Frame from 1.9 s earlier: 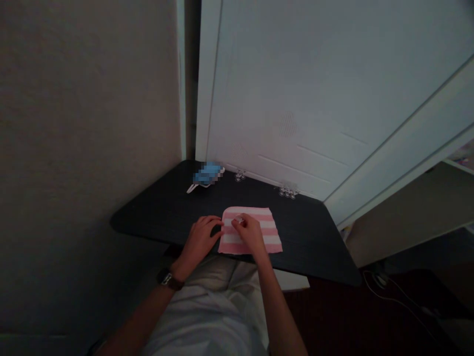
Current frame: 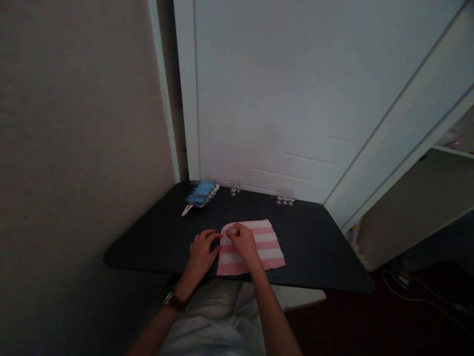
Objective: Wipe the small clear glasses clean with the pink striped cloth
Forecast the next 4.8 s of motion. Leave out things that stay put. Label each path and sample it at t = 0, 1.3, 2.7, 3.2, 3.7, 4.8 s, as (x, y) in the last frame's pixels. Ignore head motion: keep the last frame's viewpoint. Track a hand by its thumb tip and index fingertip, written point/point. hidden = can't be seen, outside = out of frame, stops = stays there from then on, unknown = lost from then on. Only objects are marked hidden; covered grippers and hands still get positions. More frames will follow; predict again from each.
small clear glass: (233, 232) (230, 234) (242, 227) (246, 224) hidden (264, 217)
right hand: (230, 233)/(228, 233) (230, 235)/(229, 235) (239, 233)/(239, 229) (244, 230)/(242, 229) unknown

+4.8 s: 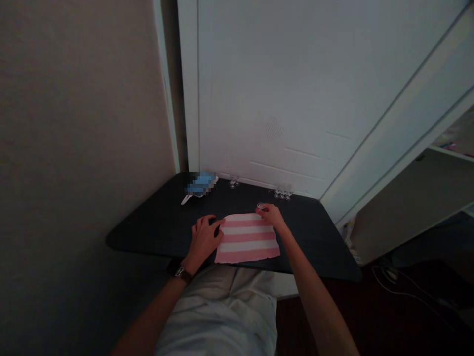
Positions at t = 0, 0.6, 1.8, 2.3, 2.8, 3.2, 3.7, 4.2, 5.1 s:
small clear glass: (261, 208) (256, 210) (267, 211) (234, 223) (273, 225) (244, 223) (273, 231) (230, 236) (286, 241)
right hand: (256, 210)/(256, 209) (252, 213)/(250, 214) (264, 214)/(262, 215) (232, 224)/(230, 226) (268, 227)/(265, 228) (242, 225)/(240, 225) (269, 234)/(266, 234) (227, 238)/(227, 238) (280, 244)/(278, 244)

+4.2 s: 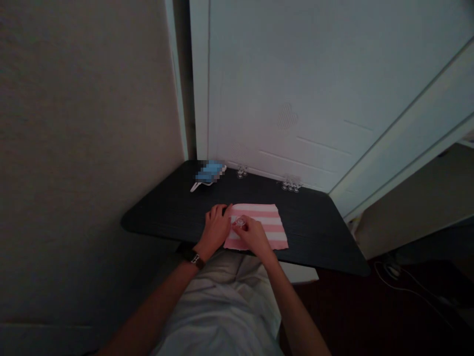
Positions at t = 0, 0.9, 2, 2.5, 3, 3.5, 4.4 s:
small clear glass: (239, 224) (294, 233) (289, 229) (239, 227) (287, 229) (240, 234) (247, 231)
left hand: (228, 219)/(233, 206) (229, 226)/(234, 217) (230, 233)/(235, 223) stops
right hand: (236, 227)/(235, 227) (288, 236)/(286, 235) (284, 231)/(280, 231) (236, 231)/(235, 229) (283, 232)/(280, 234) (238, 242)/(237, 240) (247, 236)/(245, 232)

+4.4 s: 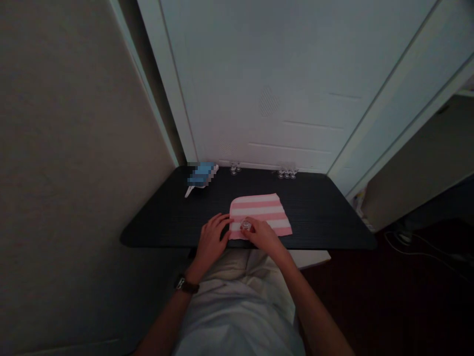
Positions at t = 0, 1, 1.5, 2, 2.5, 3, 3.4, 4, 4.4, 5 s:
small clear glass: (247, 226) (264, 230) (261, 222) (238, 219) (282, 215) (263, 218) (241, 217) (284, 215) (244, 219) (256, 208)
right hand: (246, 231)/(244, 228) (261, 233)/(260, 232) (257, 226)/(256, 225) (236, 222)/(236, 220) (278, 218)/(278, 218) (259, 222)/(258, 221) (238, 221)/(237, 219) (282, 216)/(280, 216) (241, 224)/(241, 221) (253, 213)/(252, 210)

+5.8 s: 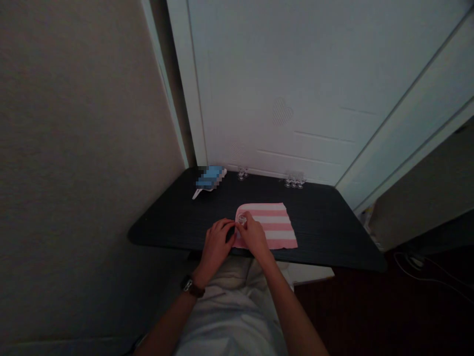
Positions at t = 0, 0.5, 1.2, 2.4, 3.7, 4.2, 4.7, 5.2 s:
small clear glass: (242, 221) (292, 221) (276, 217) (272, 215) (285, 219) (280, 217) (278, 231) (303, 224)
left hand: (234, 233)/(237, 226) (234, 234)/(238, 226) (237, 224)/(239, 217) (237, 226)/(239, 219) (238, 245)/(247, 246) (239, 239)/(246, 239) (237, 241)/(243, 239) (237, 219)/(240, 218)
right hand: (237, 224)/(239, 219) (287, 224)/(287, 221) (270, 218)/(269, 219) (268, 218)/(267, 216) (281, 219)/(277, 216) (274, 222)/(265, 227) (265, 240)/(265, 240) (288, 230)/(288, 230)

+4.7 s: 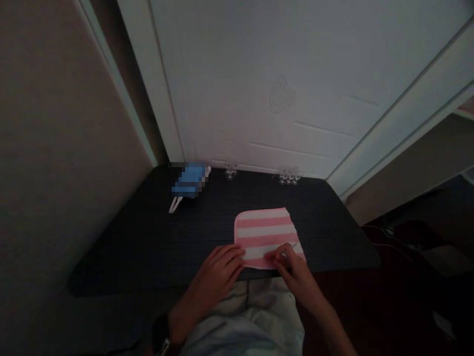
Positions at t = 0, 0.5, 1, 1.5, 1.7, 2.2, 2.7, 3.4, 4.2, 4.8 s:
pink and white striped cloth: (267, 238) (266, 228) (276, 238) (268, 246) stops
small clear glass: (290, 248) (318, 236) (330, 203) (277, 206) (254, 210) (242, 211) (241, 211) (291, 211) (305, 228) (275, 241)
left hand: (242, 266)/(248, 261) (240, 240)/(243, 237) (245, 209)/(245, 200) (239, 225)/(242, 218) (239, 225)/(240, 216) (239, 225)/(240, 215) (239, 225)/(239, 216) (241, 224)/(241, 216) (240, 225)/(241, 217) (242, 228)/(244, 220)
right hand: (277, 261)/(277, 261) (300, 245)/(301, 245) (309, 210)/(314, 209) (287, 194)/(285, 212) (257, 195)/(258, 211) (242, 198)/(246, 213) (240, 199)/(244, 213) (296, 198)/(297, 213) (312, 214)/(312, 228) (276, 233)/(273, 240)

